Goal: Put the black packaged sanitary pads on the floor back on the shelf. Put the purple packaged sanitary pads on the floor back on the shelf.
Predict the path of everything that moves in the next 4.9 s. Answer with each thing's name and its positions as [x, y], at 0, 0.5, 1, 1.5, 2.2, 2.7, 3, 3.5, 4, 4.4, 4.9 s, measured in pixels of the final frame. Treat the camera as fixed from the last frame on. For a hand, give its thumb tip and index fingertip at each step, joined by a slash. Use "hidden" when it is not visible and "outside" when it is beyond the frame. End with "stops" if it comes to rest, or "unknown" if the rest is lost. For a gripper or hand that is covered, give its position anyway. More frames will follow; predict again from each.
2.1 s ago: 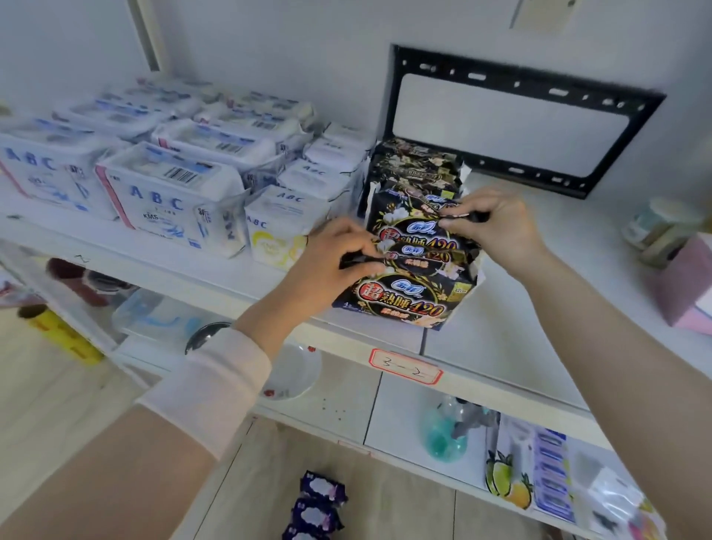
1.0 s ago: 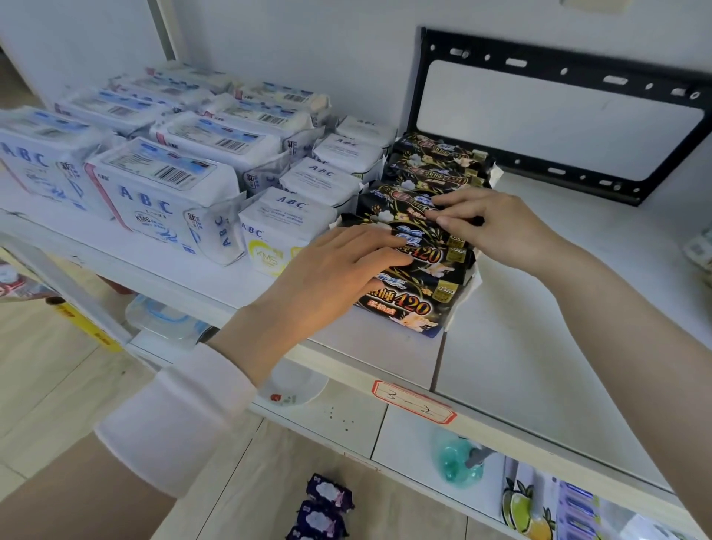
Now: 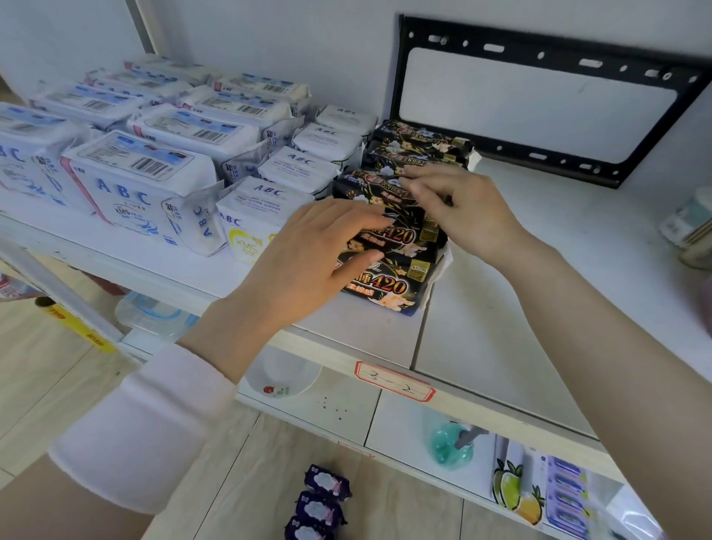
black sanitary pad pack: [384, 265] [360, 259] stops
purple sanitary pad pack: [308, 531] [308, 531] [308, 531] [308, 531] [308, 531] [307, 535] [307, 537] outside outside outside [491, 501]
left hand: [376, 248]/[380, 219] [292, 332]/[311, 284] outside/[261, 535] outside outside outside outside outside outside outside outside
right hand: [410, 183]/[398, 177] [392, 300]/[389, 278] outside outside outside/[321, 533] outside/[320, 528] outside/[318, 531] outside/[321, 539] outside outside [568, 492]/[570, 470]

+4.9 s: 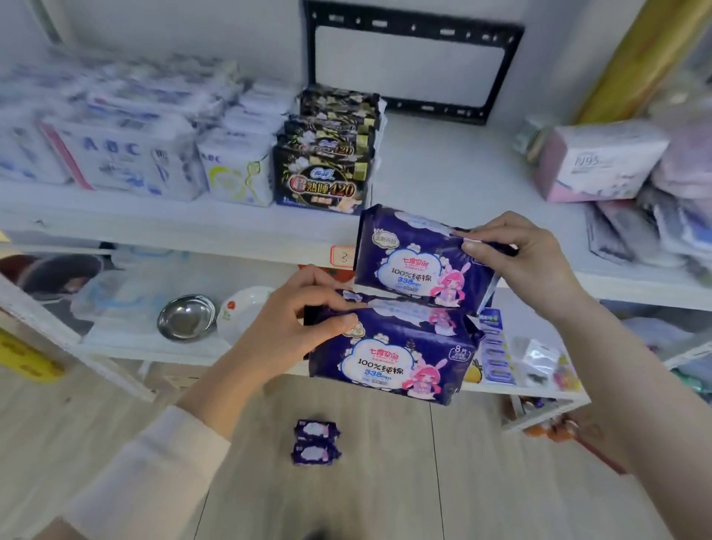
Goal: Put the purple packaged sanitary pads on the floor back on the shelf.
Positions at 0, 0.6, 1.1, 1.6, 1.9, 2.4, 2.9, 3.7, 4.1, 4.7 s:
purple sanitary pad pack: [394, 350] [472, 179] [471, 160] [470, 152] [455, 144] [447, 137] [444, 138] [437, 145] [435, 147] [425, 155]
purple sanitary pad pack: [426, 261] [486, 137] [465, 137] [456, 132] [442, 122] [429, 113] [423, 111] [423, 109] [421, 108] [436, 97]
left hand: [361, 321]/[360, 315] [434, 182]/[439, 172] [425, 165]/[421, 160] [446, 181]/[448, 156] [433, 170]/[438, 145] [423, 162]/[427, 134] [420, 160]/[425, 133] [419, 159]/[420, 135] [420, 153]/[418, 133] [425, 121]/[418, 87]
right hand: [461, 244]/[459, 229] [503, 122]/[501, 111] [476, 127]/[473, 122] [465, 138]/[465, 137] [454, 122]/[453, 122] [436, 113]/[435, 108] [432, 118]/[426, 109] [432, 114]/[425, 108] [432, 113]/[426, 105] [454, 119]/[457, 99]

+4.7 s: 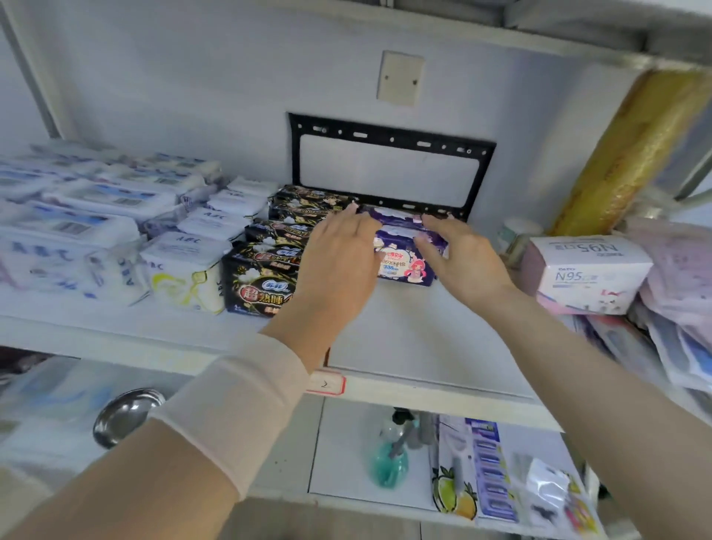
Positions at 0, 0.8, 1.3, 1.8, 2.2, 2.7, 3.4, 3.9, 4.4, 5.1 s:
purple sanitary pad pack: outside outside outside outside outside outside outside outside outside [483, 448]
left hand: [383, 241]/[377, 206] [248, 496]/[257, 448] outside outside outside outside outside outside outside [360, 516]/[356, 494]
right hand: [418, 238]/[422, 216] outside/[349, 499] outside outside outside outside outside outside outside [506, 398]/[508, 382]

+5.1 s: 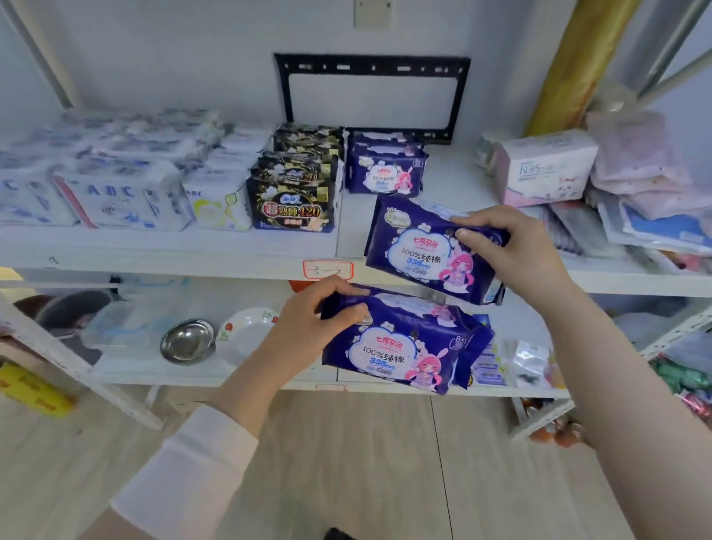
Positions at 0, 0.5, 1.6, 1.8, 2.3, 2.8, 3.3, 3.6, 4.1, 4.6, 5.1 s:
purple sanitary pad pack: [400, 341] [400, 231] [400, 209] [397, 209] [389, 202] [383, 212] [378, 213] [378, 213] [378, 213] [378, 213] [384, 210]
purple sanitary pad pack: [436, 249] [430, 177] [396, 168] [388, 165] [383, 159] [384, 176] [378, 187] [378, 187] [378, 187] [378, 187] [381, 180]
left hand: [367, 303]/[363, 291] [372, 206]/[372, 198] [390, 216]/[397, 198] [384, 211]/[390, 199] [379, 198]/[379, 186] [380, 175]/[375, 161] [379, 157]/[373, 138] [377, 153]/[368, 135] [344, 149]/[328, 133] [343, 150]/[327, 136] [388, 175]/[378, 156]
right hand: [457, 231]/[455, 217] [444, 164]/[440, 153] [417, 178]/[411, 172] [407, 174]/[401, 170] [422, 145]/[413, 139] [427, 175]/[402, 178] [452, 165]/[442, 168] [442, 135]/[428, 152] [421, 137]/[403, 147] [415, 131]/[392, 142] [434, 170]/[413, 171]

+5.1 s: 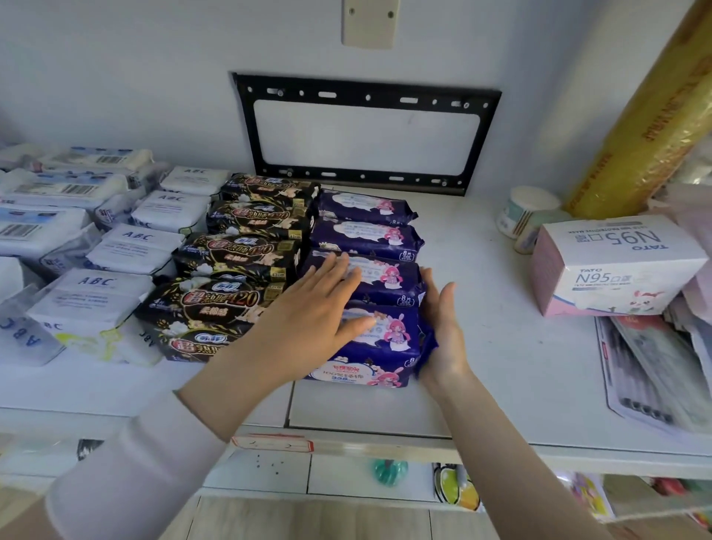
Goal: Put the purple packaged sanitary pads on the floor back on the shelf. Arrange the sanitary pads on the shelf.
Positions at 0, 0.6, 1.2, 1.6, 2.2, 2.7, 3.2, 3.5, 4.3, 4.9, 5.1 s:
purple sanitary pad pack: [365, 206] [365, 206] [365, 206] [365, 206] [364, 206] [387, 204] stops
left hand: [372, 317]/[362, 256] [372, 307]/[360, 255] [361, 260]/[347, 226] [348, 227]/[331, 199] [343, 214]/[331, 197] [225, 283]/[221, 239] [219, 290]/[217, 244] [217, 287]/[215, 241] [224, 283]/[219, 239] [101, 297]/[99, 251] [111, 348]/[109, 307]
right hand: [447, 280]/[415, 268] [445, 277]/[414, 262] [435, 244]/[404, 233] [446, 214]/[433, 218] [402, 198]/[396, 207] [258, 186]/[264, 166] [264, 200]/[249, 187] [255, 193]/[247, 183] [241, 228]/[220, 212] [128, 248]/[120, 227] [125, 264]/[124, 239]

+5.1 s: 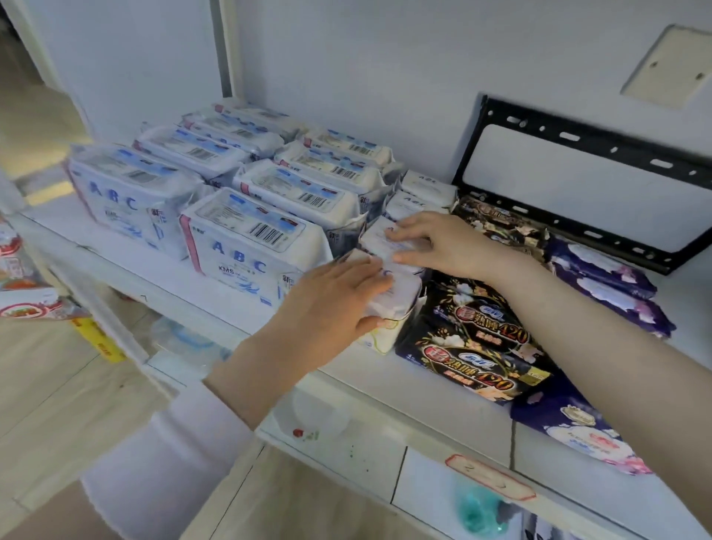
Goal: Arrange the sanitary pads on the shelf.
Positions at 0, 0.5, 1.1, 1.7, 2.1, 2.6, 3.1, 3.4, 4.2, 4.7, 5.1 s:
left hand: [372, 331]/[373, 292] [366, 331]/[377, 295] [409, 250]/[410, 220] [415, 250]/[412, 224] [414, 248]/[410, 215] [413, 248]/[410, 217] [412, 249]/[409, 218] [415, 252]/[412, 217] [431, 266]/[421, 237] [424, 266]/[421, 235] [431, 262]/[425, 227]
right hand: [389, 257]/[382, 231] [397, 263]/[383, 234] [415, 223]/[410, 206] [414, 221]/[406, 206] [418, 200]/[419, 177] [420, 204]/[412, 183] [423, 196]/[412, 185] [431, 187]/[430, 177] [445, 264]/[463, 230] [441, 279]/[463, 242] [444, 268]/[463, 233]

